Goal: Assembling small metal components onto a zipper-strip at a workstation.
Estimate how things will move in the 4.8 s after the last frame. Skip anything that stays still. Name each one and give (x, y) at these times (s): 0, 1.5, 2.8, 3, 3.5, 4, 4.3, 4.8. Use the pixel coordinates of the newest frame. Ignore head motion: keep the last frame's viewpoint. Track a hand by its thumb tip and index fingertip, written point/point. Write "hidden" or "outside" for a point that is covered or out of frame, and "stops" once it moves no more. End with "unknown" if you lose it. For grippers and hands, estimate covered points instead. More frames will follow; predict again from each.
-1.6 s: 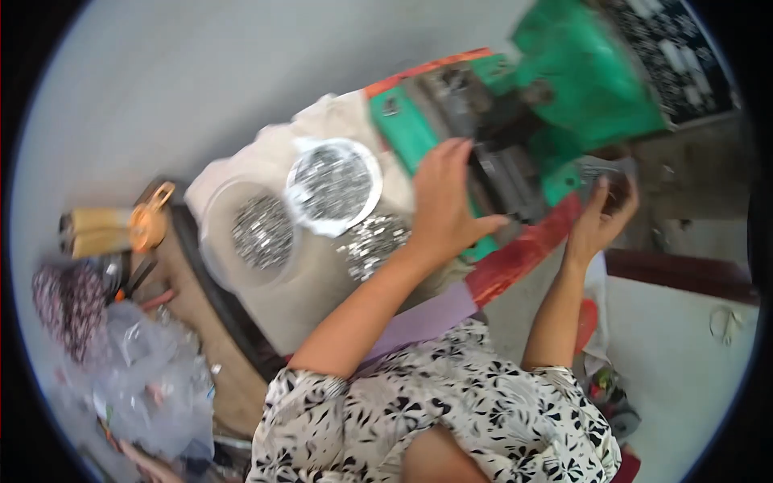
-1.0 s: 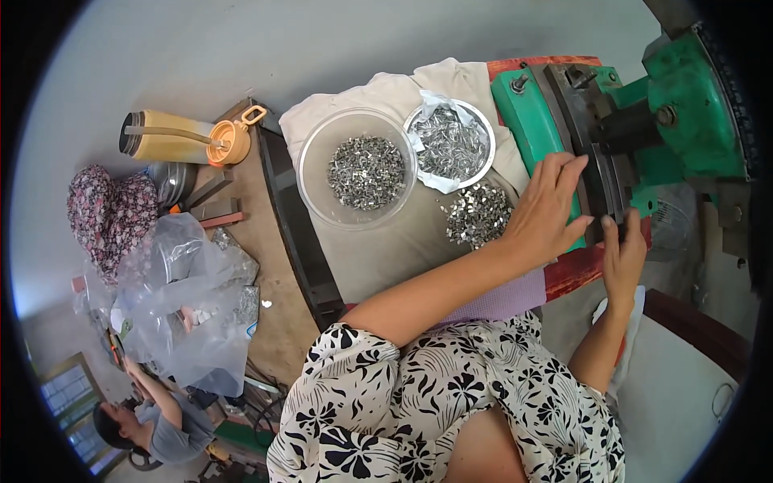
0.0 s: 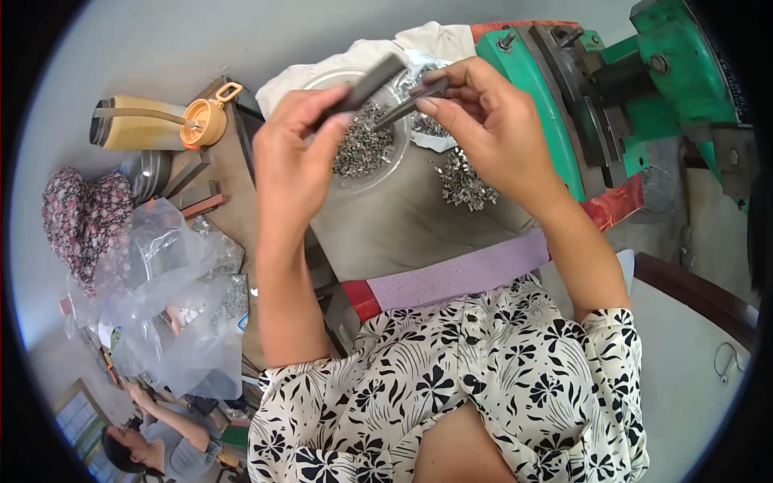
slotted dark metal jig bar: (360, 92) (409, 297) (459, 261) stops
plain dark metal bar: (412, 103) (533, 225) (546, 207) stops
left hand: (341, 117)/(342, 91) (386, 297)/(397, 294) (415, 283)/(408, 259) (408, 280)/(411, 264) (418, 257)/(422, 245) (439, 211)/(439, 206) (429, 232)/(429, 226) (433, 233)/(431, 228)
right hand: (426, 108)/(429, 92) (483, 262)/(481, 254) (475, 273)/(467, 246) (479, 276)/(471, 252) (479, 223)/(474, 212) (462, 258)/(469, 250) (468, 263)/(467, 253) (469, 217)/(467, 204)

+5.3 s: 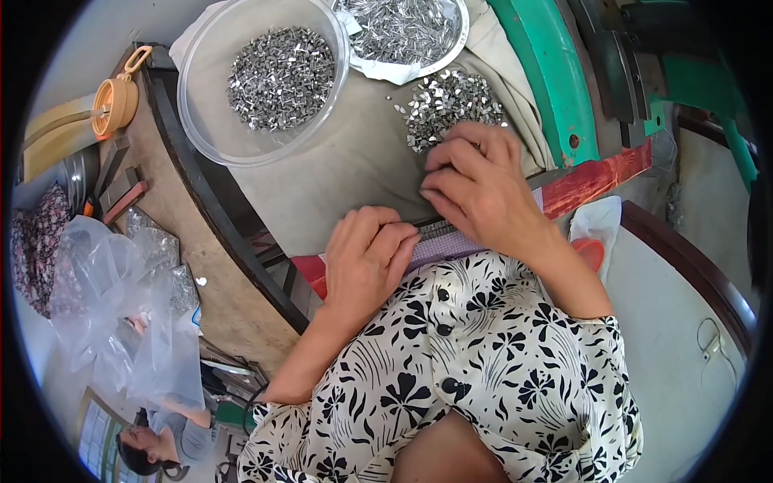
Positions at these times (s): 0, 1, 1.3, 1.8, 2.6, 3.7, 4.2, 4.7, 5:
left hand: (409, 240)/(406, 232) (417, 243)/(417, 231) (411, 248)/(407, 235) (411, 242)/(409, 234) (413, 161)/(413, 151) (406, 239)/(400, 228) (412, 241)/(414, 233) (392, 197)/(393, 185) (398, 208)/(396, 202)
right hand: (435, 194)/(440, 184) (454, 240)/(443, 233) (453, 241)/(444, 232) (461, 187)/(455, 176) (446, 169)/(449, 158) (458, 191)/(455, 182) (430, 190)/(423, 179) (436, 194)/(439, 183) (440, 191)/(442, 181)

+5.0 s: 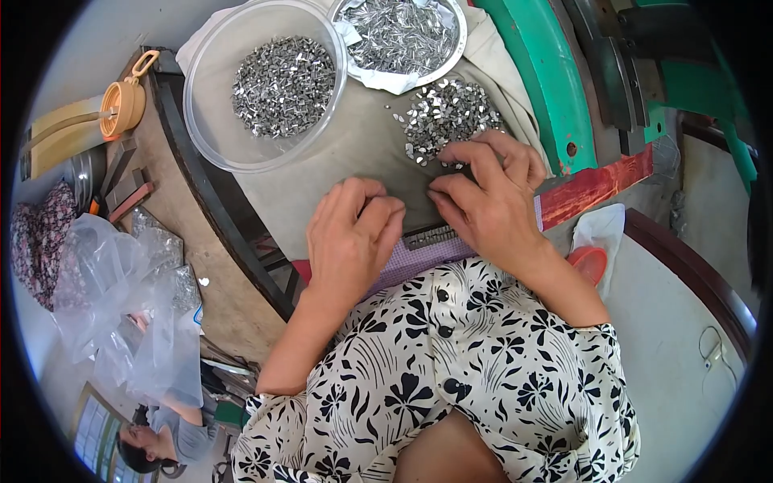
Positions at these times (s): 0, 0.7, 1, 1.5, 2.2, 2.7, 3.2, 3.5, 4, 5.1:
slotted dark metal jig bar: (436, 234) (437, 233) (434, 233) (437, 232) (445, 232) (445, 232) (445, 232) (460, 225) (456, 224) (424, 238)
left hand: (396, 215)/(393, 209) (425, 247)/(423, 236) (410, 253)/(415, 242) (412, 249)/(411, 237) (406, 171)/(409, 159) (408, 202)/(401, 208) (414, 201)/(410, 196) (442, 237)/(443, 229) (443, 244)/(444, 224) (406, 194)/(404, 187)
right hand: (438, 199)/(440, 189) (457, 239)/(456, 233) (457, 242)/(453, 238) (456, 212)/(453, 204) (455, 191)/(454, 181) (467, 191)/(458, 182) (464, 190)/(467, 180) (467, 195)/(471, 187) (470, 240)/(469, 230) (467, 187)/(469, 176)

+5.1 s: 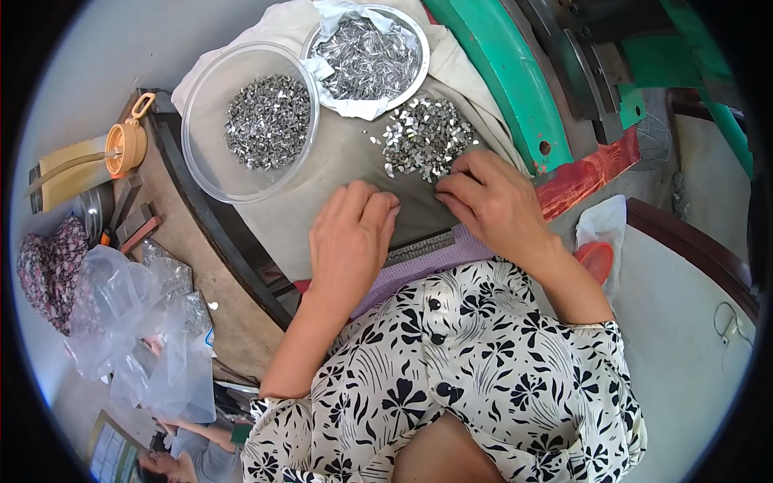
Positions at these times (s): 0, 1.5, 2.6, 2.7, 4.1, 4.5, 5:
slotted dark metal jig bar: (419, 249) (419, 249) (430, 243) stops
left hand: (393, 210)/(390, 204) (381, 237)/(380, 228) (414, 257)/(415, 248) (415, 257)/(414, 247) (430, 254)/(432, 243) (428, 253)/(426, 239) (434, 251)/(431, 239)
right hand: (450, 198)/(449, 187) (407, 210)/(405, 199) (451, 220)/(452, 212) (451, 212)/(452, 203) (460, 241)/(454, 232) (461, 186)/(457, 176) (455, 203)/(450, 193)

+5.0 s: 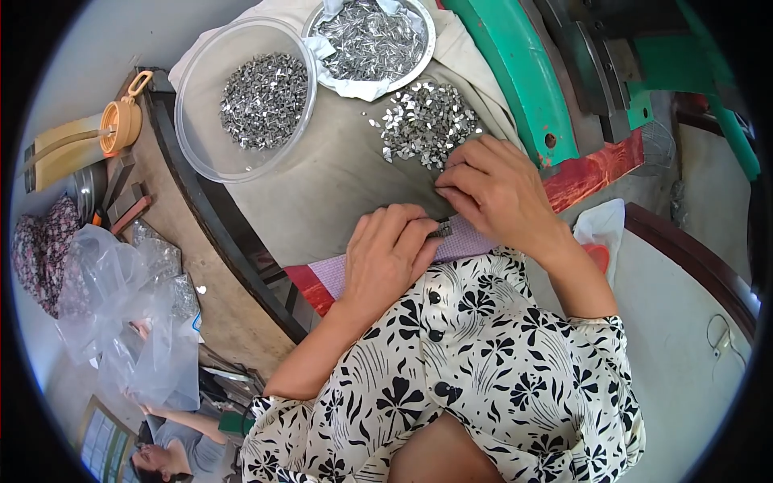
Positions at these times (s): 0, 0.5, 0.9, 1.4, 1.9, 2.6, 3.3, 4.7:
left hand: (431, 242)/(429, 229) (422, 249)/(417, 236) (414, 249)/(410, 237) (418, 244)/(416, 233) (412, 253)/(406, 238) (415, 248)/(410, 233) (408, 250)/(405, 236) (379, 259)/(371, 248)
right hand: (455, 193)/(451, 183) (459, 191)/(452, 180) (463, 195)/(464, 187) (480, 195)/(469, 185) (462, 226)/(464, 213) (462, 244)/(454, 232) (436, 247)/(429, 231) (442, 190)/(440, 179)

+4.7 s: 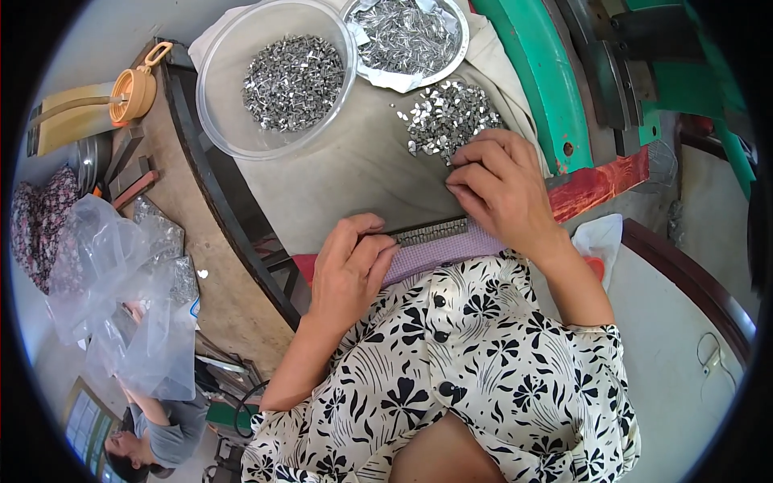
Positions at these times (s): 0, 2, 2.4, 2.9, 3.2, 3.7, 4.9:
slotted dark metal jig bar: (429, 233) (424, 234) (425, 233) (421, 209) stops
left hand: (389, 254)/(384, 242) (389, 261)/(384, 233) (377, 258)/(378, 236) (379, 233)/(374, 209) (381, 231)/(375, 208) (378, 231)/(374, 207) (374, 232)/(376, 207)
right hand: (458, 189)/(458, 178) (475, 241)/(468, 231) (473, 236)/(469, 218) (475, 214)/(474, 198) (469, 126)/(471, 110) (403, 54)/(403, 40) (387, 59)/(384, 50)

